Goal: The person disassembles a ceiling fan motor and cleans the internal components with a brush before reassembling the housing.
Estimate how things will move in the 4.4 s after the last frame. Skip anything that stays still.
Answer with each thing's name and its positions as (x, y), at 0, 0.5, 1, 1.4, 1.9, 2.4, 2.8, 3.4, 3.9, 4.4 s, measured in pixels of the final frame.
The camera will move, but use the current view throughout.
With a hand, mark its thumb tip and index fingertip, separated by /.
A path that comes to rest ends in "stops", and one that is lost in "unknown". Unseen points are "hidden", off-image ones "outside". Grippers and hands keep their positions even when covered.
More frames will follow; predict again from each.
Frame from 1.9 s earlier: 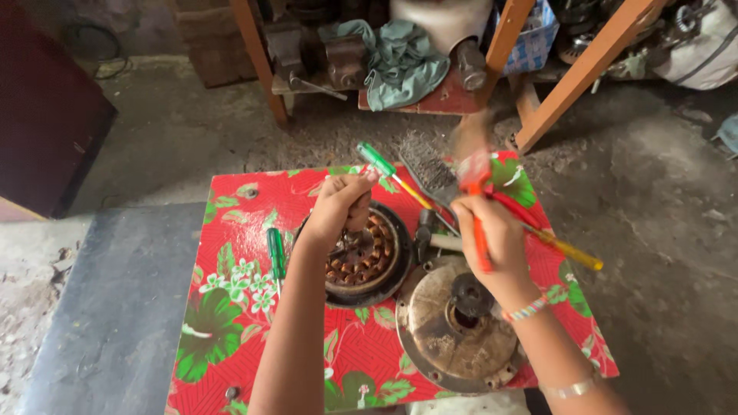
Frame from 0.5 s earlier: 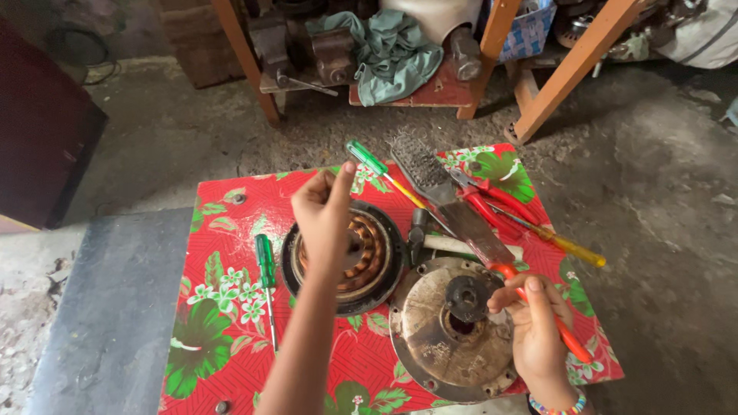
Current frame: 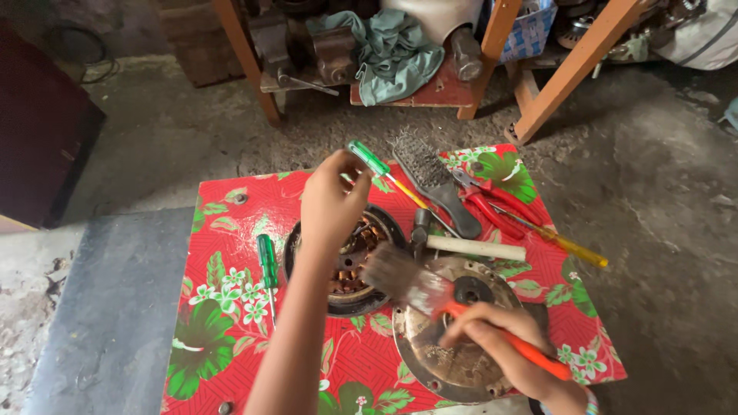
orange-handled paintbrush: (452, 308) (417, 245) (410, 237) (399, 268) (375, 240) (385, 284) (395, 246) (422, 202) (418, 232) (415, 262)
fan motor with copper windings in black housing: (345, 258) (340, 258) (334, 255) (330, 254) (331, 260) (330, 260) (330, 257) (332, 259) (326, 262) (326, 263)
left hand: (368, 175)/(360, 168) (370, 179)/(355, 209) (361, 186)/(352, 215) (358, 180)/(351, 207) (355, 181)/(360, 206) (361, 183)/(353, 211) (357, 178)/(351, 206) (354, 170)/(336, 200) (349, 166)/(335, 197) (346, 172)/(326, 203)
right hand: (470, 322)/(454, 333) (427, 246)/(428, 265) (416, 232)/(415, 251) (400, 282)/(403, 284) (372, 259)/(372, 251) (372, 304)/(389, 299) (369, 245)/(374, 238) (406, 228)/(405, 225) (400, 237)/(404, 250) (407, 284)/(409, 297)

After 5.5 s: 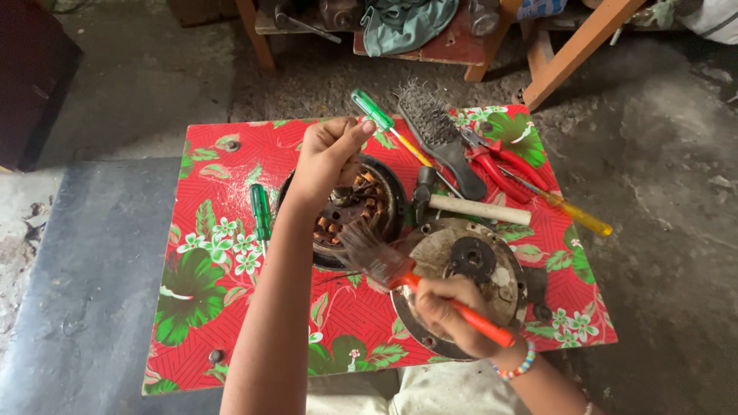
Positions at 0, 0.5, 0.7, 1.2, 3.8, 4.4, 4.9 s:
orange-handled paintbrush: (413, 281) (388, 340) (442, 263) (392, 344) hidden (346, 337) (414, 282)
fan motor with copper windings in black housing: (341, 212) (346, 209) (338, 210) (335, 205) (311, 216) (213, 341) (308, 247)
left hand: (366, 124)/(338, 152) (356, 122)/(333, 154) (353, 121)/(327, 154) (354, 120)/(331, 153) (328, 188)/(315, 173) (255, 237)/(252, 239) (344, 162)/(336, 185)
right hand: (425, 302)/(437, 322) (384, 344)/(399, 361) (416, 285)/(414, 285) (371, 341)/(374, 344) unknown

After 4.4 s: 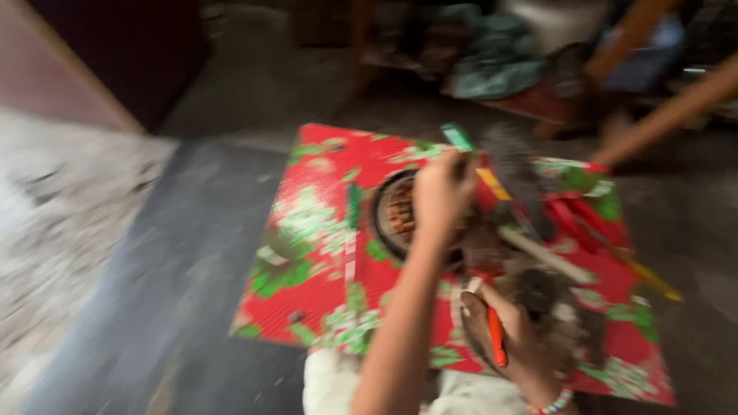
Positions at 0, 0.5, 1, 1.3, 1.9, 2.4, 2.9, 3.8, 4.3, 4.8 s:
orange-handled paintbrush: (489, 290) (598, 287) (533, 285) (569, 285) (564, 279) (570, 277) (577, 276) outside stops
fan motor with copper windings in black housing: (417, 217) (545, 191) (587, 181) (581, 183) (584, 181) (587, 182) (586, 183) (610, 174) stops
small dark metal part: (250, 387) (250, 387) (250, 387) (250, 387) (250, 387) (250, 387) (250, 387) (250, 387) (340, 269) (405, 184)
left hand: (475, 161)/(467, 161) (626, 135)/(596, 154) (656, 137)/(631, 146) (648, 136)/(626, 145) (658, 128)/(634, 138) (658, 130)/(629, 141) (663, 133)/(640, 143) (389, 244)/(356, 202) (439, 190)/(414, 149) (398, 185)/(396, 183)
right hand: (472, 305)/(467, 318) (553, 307)/(558, 317) (520, 301)/(531, 303) (546, 299)/(555, 303) (545, 298)/(559, 311) (542, 291)/(556, 302) (538, 296)/(550, 291) (564, 220)/(621, 145) (482, 234)/(470, 163) (481, 243)/(481, 176)

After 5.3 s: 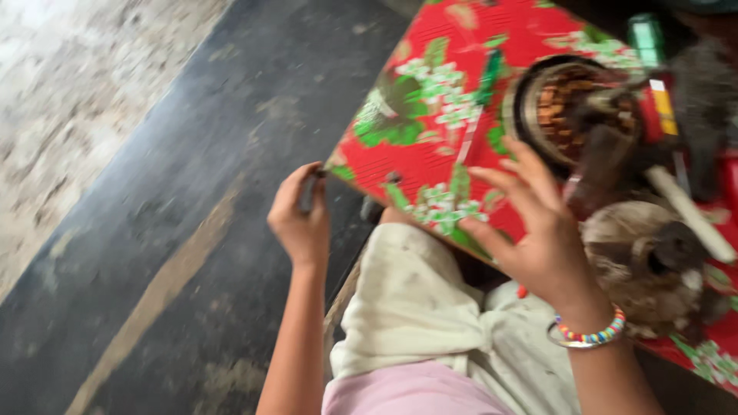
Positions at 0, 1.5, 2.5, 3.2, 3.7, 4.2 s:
orange-handled paintbrush: (582, 190) (582, 190) (485, 239) (402, 266) (414, 227) (458, 239)
small dark metal part: (314, 180) (357, 262) (362, 276) stops
left hand: (317, 180)/(310, 168) (350, 269)/(350, 256) (369, 283)/(352, 269) (365, 282)/(350, 266) (371, 283)/(356, 273) (372, 282)/(352, 241)
right hand: (466, 220)/(477, 170) (426, 289)/(428, 264) (471, 257)/(479, 211) (427, 292)/(389, 269) (448, 233)/(404, 216) (443, 256)/(428, 243)

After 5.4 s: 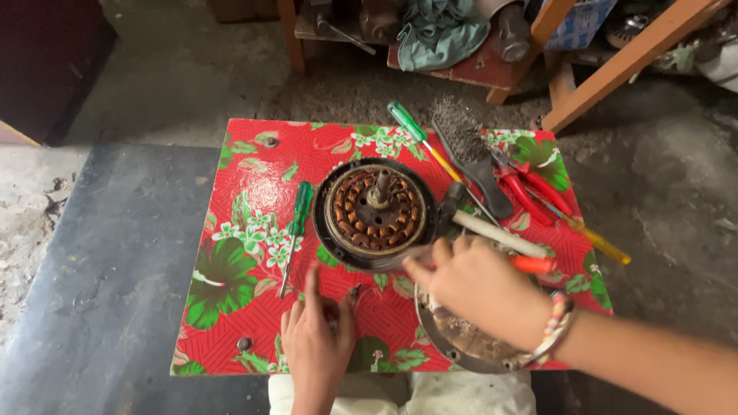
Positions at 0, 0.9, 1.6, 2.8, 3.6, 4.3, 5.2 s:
orange-handled paintbrush: (450, 261) (550, 342) (567, 357) (456, 268) (475, 241) (526, 258) (454, 158)
fan motor with copper windings in black housing: (375, 213) (386, 212) (394, 215) (379, 213) (381, 211) stops
left hand: (345, 299)/(311, 267) (404, 157)/(390, 155) (369, 218)/(334, 188) (327, 223)/(303, 199) (323, 223)/(273, 202) (323, 203)/(301, 167) (332, 233)/(314, 205)
right hand: (447, 272)/(416, 251) (600, 371)/(575, 356) (603, 386)/(561, 384) (437, 272)/(433, 256) (456, 227)/(458, 222) (505, 256)/(511, 247) (436, 171)/(441, 169)

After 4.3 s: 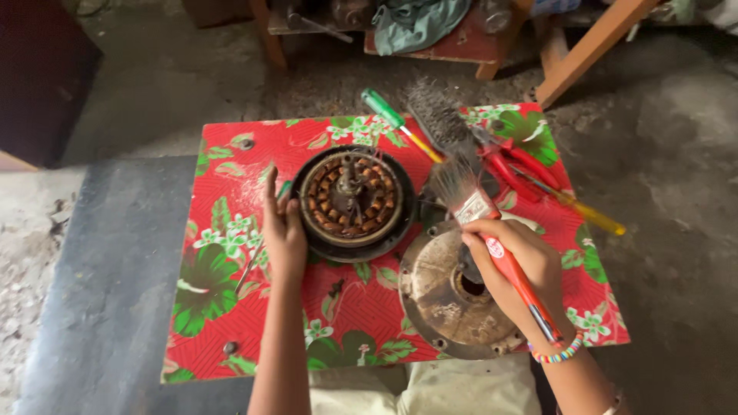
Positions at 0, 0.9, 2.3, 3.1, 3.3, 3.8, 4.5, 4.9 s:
orange-handled paintbrush: (490, 236) (415, 141) (454, 123) (448, 183) (460, 205) (539, 329) (478, 340) (438, 216)
fan motor with copper windings in black housing: (352, 203) (349, 201) (347, 201) (347, 204) (345, 202) (351, 206) (345, 188) (342, 188)
left hand: (293, 203)/(264, 170) (304, 233)/(283, 207) (293, 223)/(256, 197) (298, 230)/(278, 205) (294, 230)/(269, 201) (298, 179)/(307, 154) (343, 117)/(355, 93) (307, 208)/(295, 187)
right hand: (469, 237)/(473, 227) (397, 157)/(403, 155) (435, 129)/(436, 122) (425, 184)/(433, 190) (435, 201)/(437, 193) (516, 340)/(514, 335) (541, 356)/(523, 351) (452, 197)/(422, 202)

